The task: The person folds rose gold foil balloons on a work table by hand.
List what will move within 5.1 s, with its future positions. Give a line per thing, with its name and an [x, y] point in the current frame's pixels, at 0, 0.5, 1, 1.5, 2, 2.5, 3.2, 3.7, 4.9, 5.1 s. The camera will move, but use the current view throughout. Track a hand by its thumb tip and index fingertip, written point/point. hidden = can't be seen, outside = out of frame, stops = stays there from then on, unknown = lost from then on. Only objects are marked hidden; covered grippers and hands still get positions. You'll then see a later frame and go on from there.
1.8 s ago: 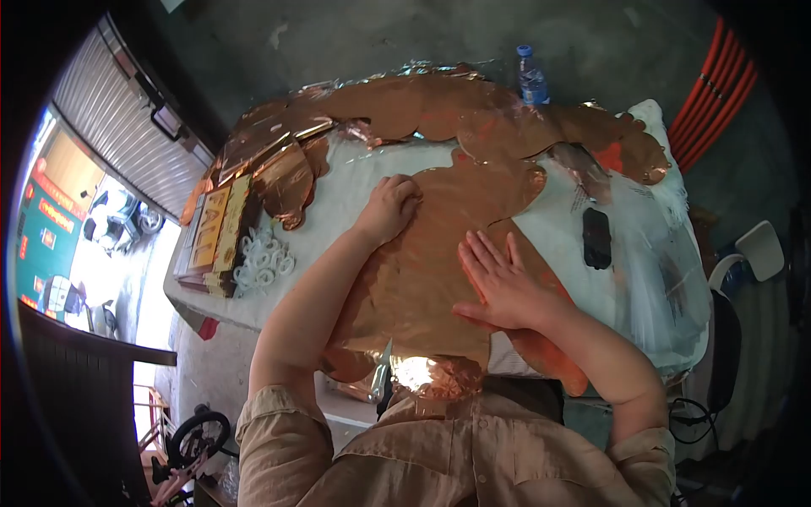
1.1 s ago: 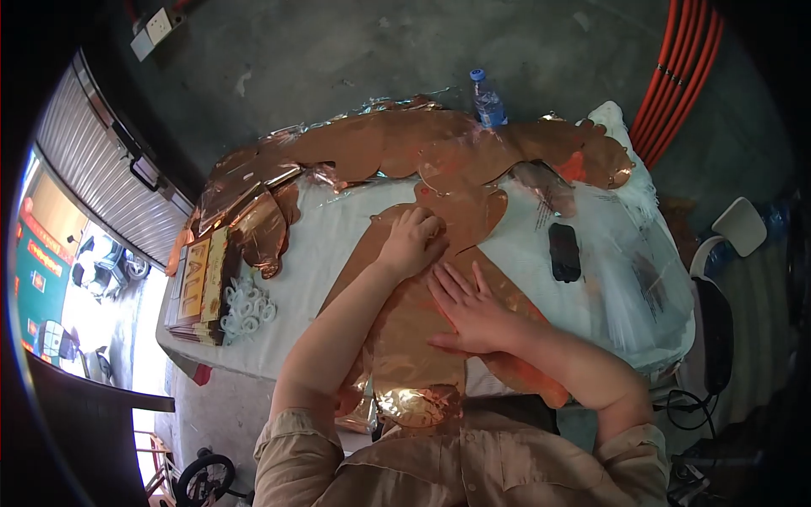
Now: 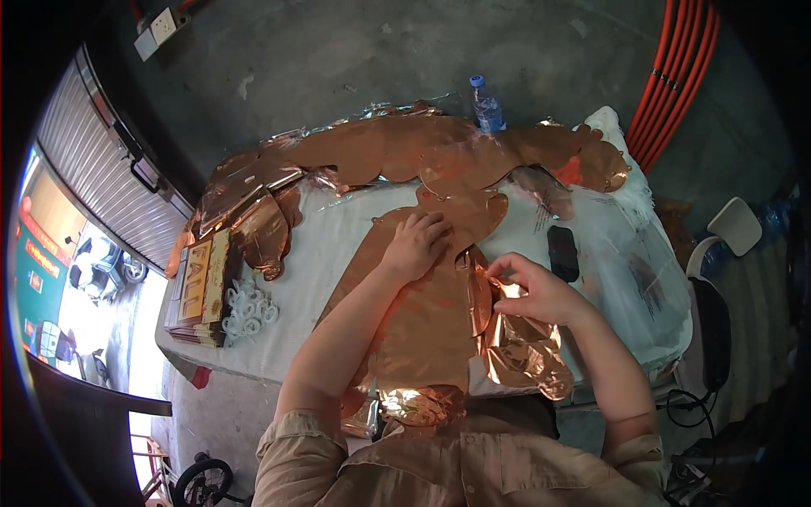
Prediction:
rose gold foil balloon: [428, 302] [421, 317] [424, 308] [423, 300] [424, 307] [422, 298] [415, 311] [408, 300] [414, 295] [412, 302]
left hand: [446, 243]/[446, 227] [448, 247]/[446, 221] [441, 247]/[444, 226] [437, 253]/[436, 238] [442, 247]/[443, 229] [429, 244]/[432, 225] [427, 249]/[427, 245] [412, 200]/[416, 199] [437, 217]/[438, 201] [420, 259]/[428, 239]
right hand: [495, 308]/[489, 280] [423, 305]/[412, 285] [455, 240]/[454, 230] [441, 207]/[443, 191] [445, 249]/[456, 222] [425, 356]/[412, 308] [426, 317]/[439, 269] stops

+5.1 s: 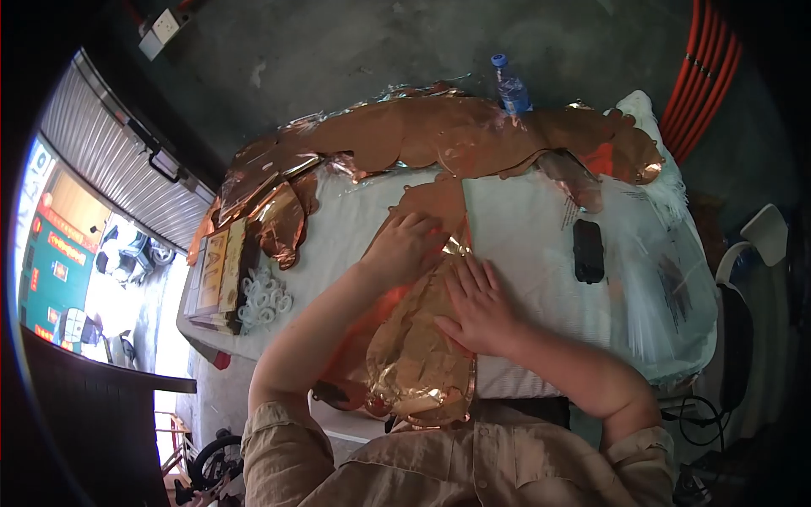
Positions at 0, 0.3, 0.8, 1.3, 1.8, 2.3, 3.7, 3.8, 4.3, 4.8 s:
rose gold foil balloon: [424, 297] [411, 301] [405, 312] [424, 316] [423, 309] stops
left hand: [435, 252]/[444, 230] [359, 321]/[352, 297] [327, 383]/[297, 364] [397, 412]/[402, 395] [378, 380]/[389, 365] [406, 351]/[406, 303] unknown

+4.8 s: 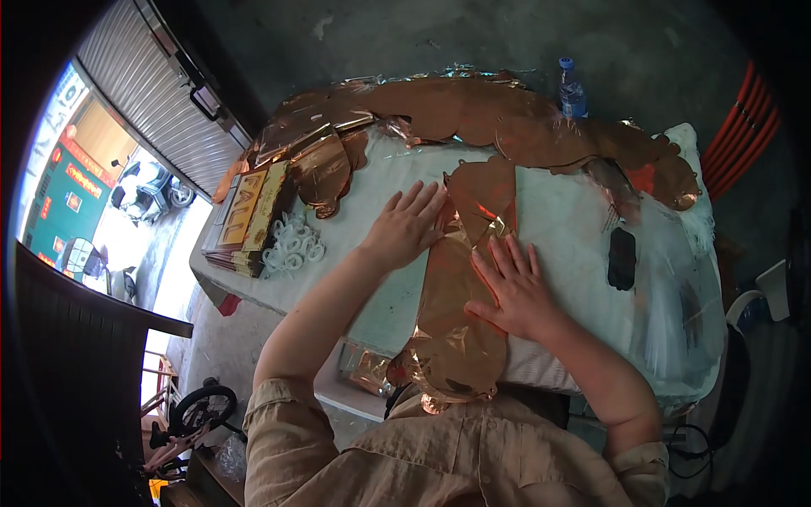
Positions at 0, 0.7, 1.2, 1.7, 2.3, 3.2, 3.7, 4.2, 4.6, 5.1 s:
rose gold foil balloon: [461, 279] [460, 280] [460, 280] [462, 281] [461, 280] [460, 280] [460, 279] [460, 285] [466, 297] [473, 299]
left hand: [439, 233]/[440, 194] [452, 272]/[459, 227] [446, 239]/[450, 201] [436, 293]/[452, 257] [445, 261]/[444, 216] [446, 263]/[446, 211] [446, 244]/[447, 199] [409, 358]/[430, 329] [429, 342]/[446, 325] [435, 332]/[448, 319]

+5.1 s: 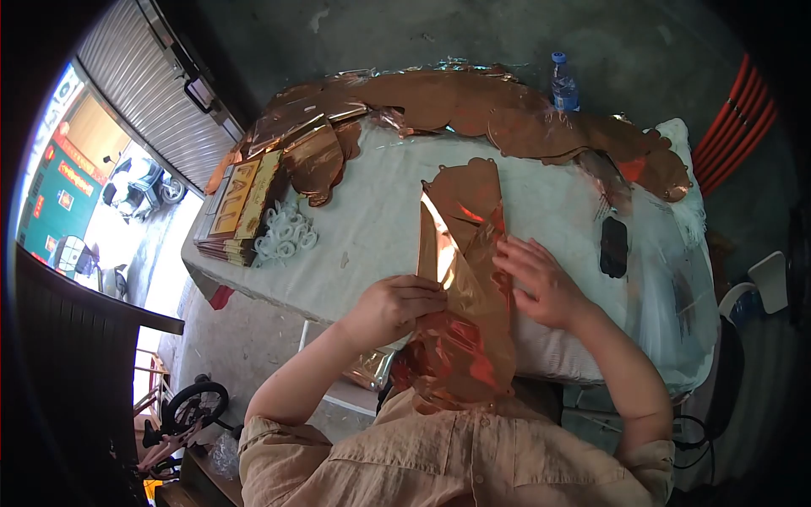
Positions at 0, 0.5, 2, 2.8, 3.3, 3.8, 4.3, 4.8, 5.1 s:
rose gold foil balloon: [466, 284] [465, 252] [466, 222] [465, 214] stops
left hand: [429, 318]/[442, 304] [426, 287]/[435, 276] [444, 293]/[460, 258] [415, 252]/[428, 227] [419, 246]/[438, 233] [422, 252]/[448, 231] [427, 252]/[447, 223] [428, 233]/[439, 213] [425, 236]/[440, 223]
right hand: [511, 296]/[492, 255] [479, 275]/[473, 275] [506, 238]/[508, 223] unknown

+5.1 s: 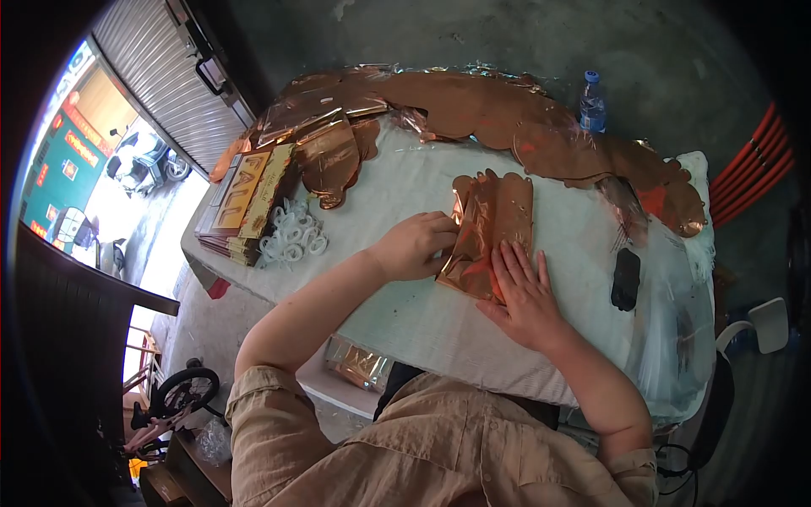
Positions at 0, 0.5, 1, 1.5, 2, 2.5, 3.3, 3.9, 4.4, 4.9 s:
left hand: [442, 253]/[458, 241] [452, 266]/[450, 243] [448, 272]/[445, 246] [447, 268]/[444, 231] [445, 250]/[460, 233] [447, 260]/[460, 241] [453, 254]/[452, 236] [452, 262]/[456, 229] stops
right hand: [480, 304]/[500, 249] [480, 304]/[501, 248] [489, 290]/[504, 236] unknown

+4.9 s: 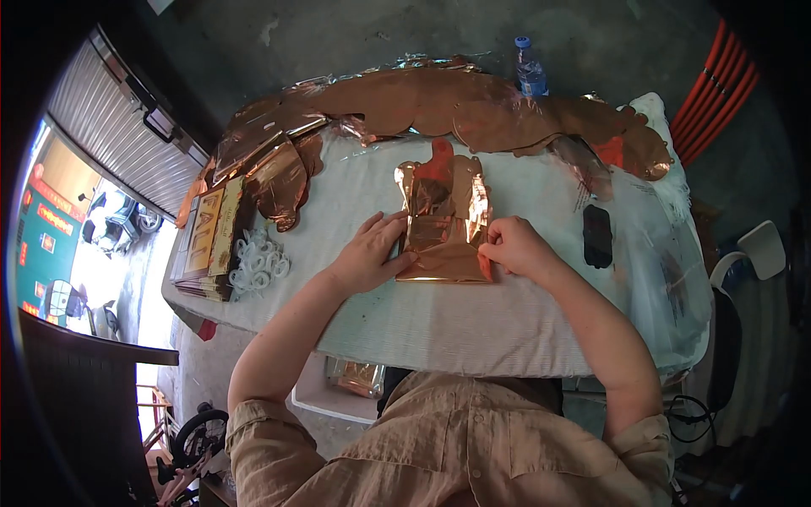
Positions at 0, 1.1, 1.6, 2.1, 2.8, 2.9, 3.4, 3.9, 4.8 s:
left hand: [411, 256]/[410, 220] [408, 245]/[408, 207] [421, 199]/[403, 201] [410, 180]/[405, 187] [416, 188]/[407, 189] [420, 188]/[411, 191] [423, 194]/[420, 191] [418, 195]/[413, 184] [395, 183]/[391, 166]
right hand: [481, 249]/[492, 246] [432, 282]/[431, 231] unknown

